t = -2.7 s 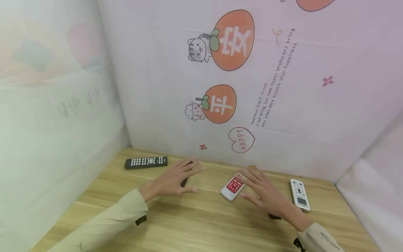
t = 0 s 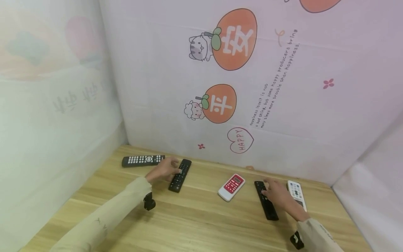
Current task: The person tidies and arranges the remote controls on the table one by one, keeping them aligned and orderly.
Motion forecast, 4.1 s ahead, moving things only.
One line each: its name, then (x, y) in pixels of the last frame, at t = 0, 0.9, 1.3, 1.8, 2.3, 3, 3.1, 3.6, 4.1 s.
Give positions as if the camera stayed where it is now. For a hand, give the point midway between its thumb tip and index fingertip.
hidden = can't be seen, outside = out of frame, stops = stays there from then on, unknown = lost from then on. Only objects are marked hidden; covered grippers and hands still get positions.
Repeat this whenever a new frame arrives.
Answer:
long black remote control: (266, 200) (265, 201) (263, 201) (261, 201) (260, 202) (256, 201) (256, 202) (253, 206) (250, 211)
right hand: (266, 185) (269, 192) (268, 192) (268, 190) (268, 190) (263, 187) (263, 187) (259, 191) (256, 195)

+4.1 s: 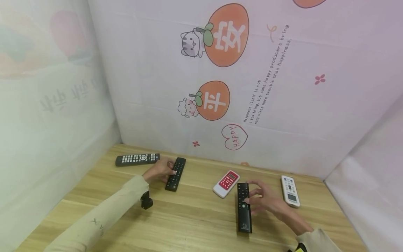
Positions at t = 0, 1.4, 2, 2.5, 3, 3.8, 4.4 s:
long black remote control: (244, 207) (237, 229) (237, 232) stops
right hand: (251, 191) (242, 214) (245, 219) (244, 218) (244, 215) (252, 189) (263, 180)

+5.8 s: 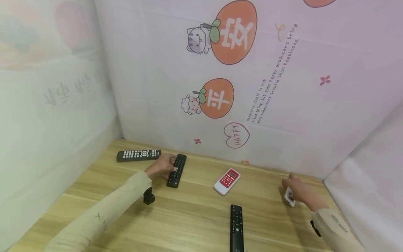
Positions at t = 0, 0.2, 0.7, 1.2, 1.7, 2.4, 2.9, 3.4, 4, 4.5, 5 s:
white remote with gray screen: (290, 194) (288, 191) (278, 190) (275, 190) (271, 190) (266, 190) (263, 191) (262, 193) (261, 195) (260, 198) (260, 202)
right hand: (292, 191) (289, 191) (278, 185) (276, 184) (273, 185) (270, 185) (270, 185) (268, 188) (269, 188) (267, 189) (267, 192)

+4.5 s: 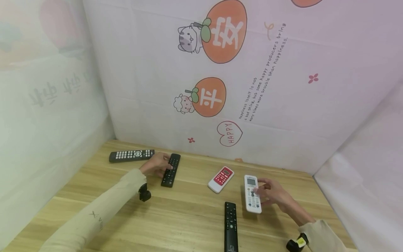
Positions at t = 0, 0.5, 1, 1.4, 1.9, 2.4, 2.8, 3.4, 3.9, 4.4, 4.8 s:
white remote with gray screen: (253, 195) (253, 199) (252, 205) (254, 213) (252, 221) (251, 226) stops
right hand: (260, 186) (260, 189) (258, 194) (259, 202) (257, 209) (257, 215) (257, 215) (257, 215) (256, 213) (256, 204) (256, 190)

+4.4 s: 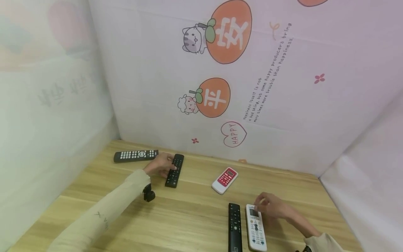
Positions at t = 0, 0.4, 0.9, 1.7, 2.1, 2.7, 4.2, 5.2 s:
right hand: (260, 205) (260, 191) (255, 185) (243, 176) (239, 174) (228, 171) (233, 172) (234, 168)

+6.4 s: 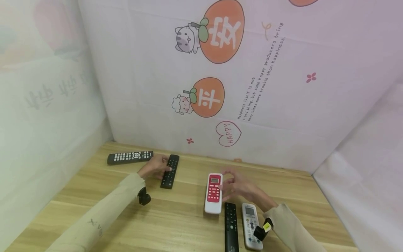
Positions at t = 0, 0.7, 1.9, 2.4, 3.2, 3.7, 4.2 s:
red and white remote: (213, 193) (213, 209) (211, 219) stops
right hand: (224, 181) (222, 195) (220, 206) (226, 201) (228, 203) (231, 199) (243, 196)

